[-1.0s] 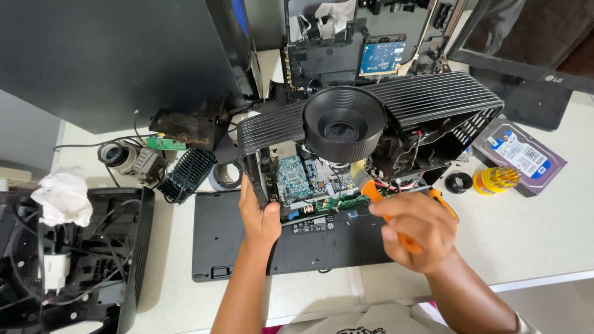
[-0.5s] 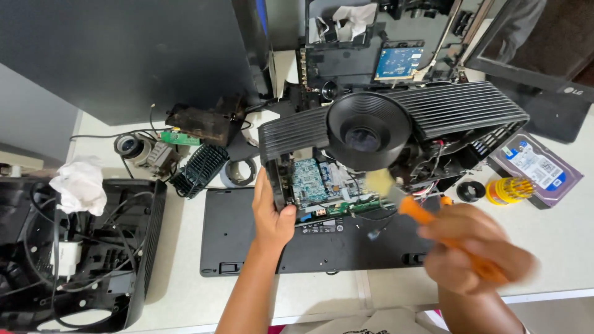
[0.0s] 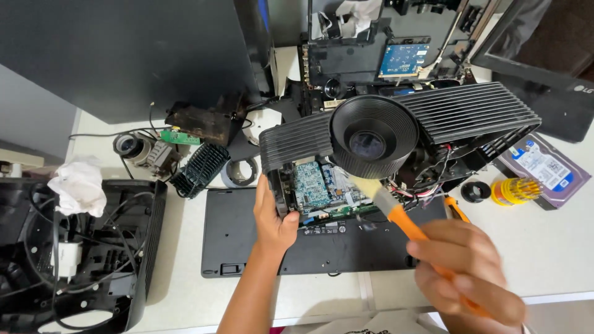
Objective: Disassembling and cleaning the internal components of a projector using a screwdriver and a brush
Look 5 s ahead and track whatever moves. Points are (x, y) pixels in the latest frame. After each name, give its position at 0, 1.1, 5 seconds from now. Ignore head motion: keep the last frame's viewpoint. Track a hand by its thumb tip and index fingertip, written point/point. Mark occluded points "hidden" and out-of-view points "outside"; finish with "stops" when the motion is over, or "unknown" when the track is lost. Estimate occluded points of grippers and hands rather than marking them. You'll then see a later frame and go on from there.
open black projector: (392, 150) (395, 148) (383, 138)
orange-handled brush: (420, 241) (485, 256) (401, 238)
left hand: (294, 215)/(287, 198) (295, 215)/(266, 183) (276, 181)/(277, 142)
right hand: (446, 278)/(467, 282) (577, 289)/(538, 313) (431, 241)/(419, 230)

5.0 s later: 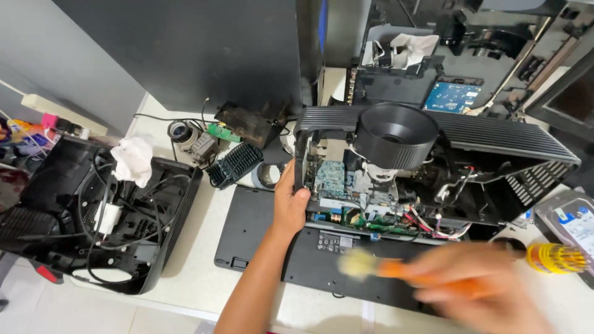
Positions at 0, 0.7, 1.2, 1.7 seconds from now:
orange-handled brush: (418, 274) (358, 260) stops
left hand: (304, 189)/(312, 153) (307, 193)/(305, 154) (314, 196)/(290, 160) (384, 225)/(374, 216)
right hand: (449, 284)/(438, 270) (437, 252)/(422, 245) (522, 158)/(531, 142) (523, 158)/(531, 146)

